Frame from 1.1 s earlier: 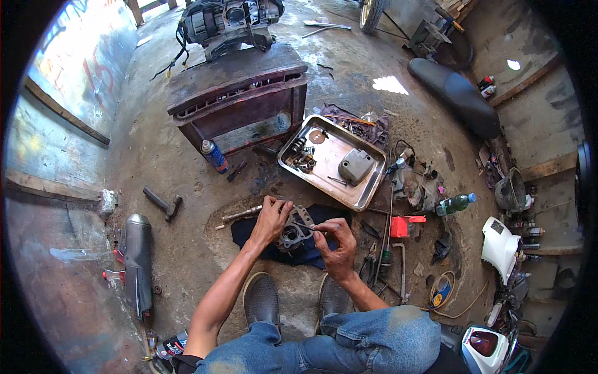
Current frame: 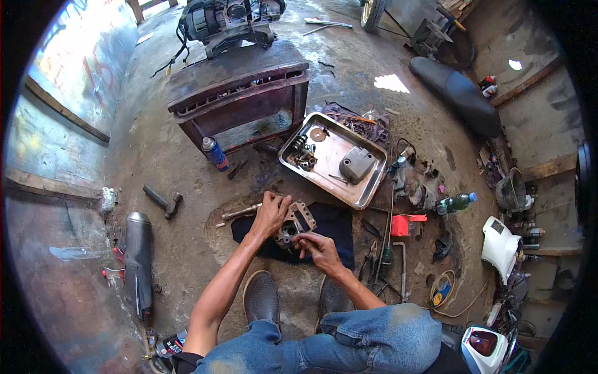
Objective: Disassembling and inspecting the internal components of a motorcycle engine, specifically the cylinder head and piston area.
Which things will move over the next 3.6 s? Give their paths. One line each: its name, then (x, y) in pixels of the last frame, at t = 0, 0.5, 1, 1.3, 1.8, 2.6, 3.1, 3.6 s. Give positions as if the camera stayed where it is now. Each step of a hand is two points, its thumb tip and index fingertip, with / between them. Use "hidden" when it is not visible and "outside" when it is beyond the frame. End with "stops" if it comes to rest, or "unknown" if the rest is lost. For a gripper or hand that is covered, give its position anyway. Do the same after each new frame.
right hand: (301, 242)/(294, 240) (295, 236)/(288, 237) (296, 232)/(290, 231) (298, 235)/(292, 235) (298, 237)/(292, 236) (293, 241)/(289, 239) (349, 227)/(346, 221) (377, 232)/(381, 228)

